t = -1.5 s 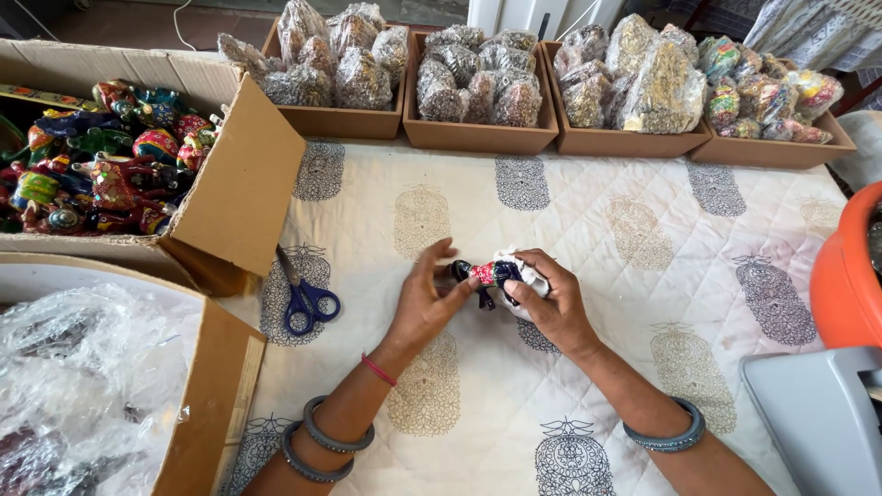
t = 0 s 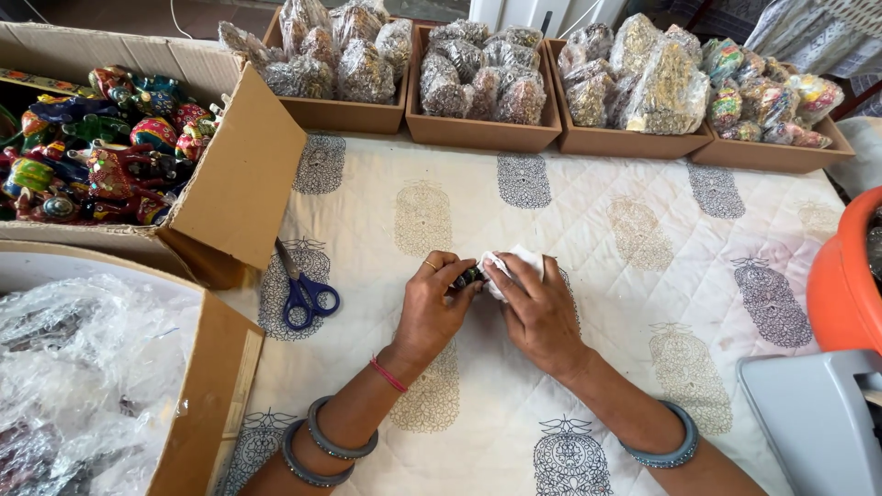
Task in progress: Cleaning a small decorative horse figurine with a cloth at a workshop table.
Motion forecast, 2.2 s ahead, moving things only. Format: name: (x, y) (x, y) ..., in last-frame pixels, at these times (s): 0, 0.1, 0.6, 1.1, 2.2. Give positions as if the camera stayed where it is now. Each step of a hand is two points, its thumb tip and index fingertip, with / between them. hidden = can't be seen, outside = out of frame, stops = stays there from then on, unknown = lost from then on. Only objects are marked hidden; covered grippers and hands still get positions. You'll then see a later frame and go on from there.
left hand: (480, 285)/(475, 262) (480, 286)/(474, 262) (460, 264)/(458, 261) (479, 285)/(474, 266) (476, 285)/(476, 260)
right hand: (505, 294)/(486, 260) (509, 291)/(489, 259) (519, 287)/(507, 255) (527, 280)/(522, 265) (512, 291)/(493, 260)

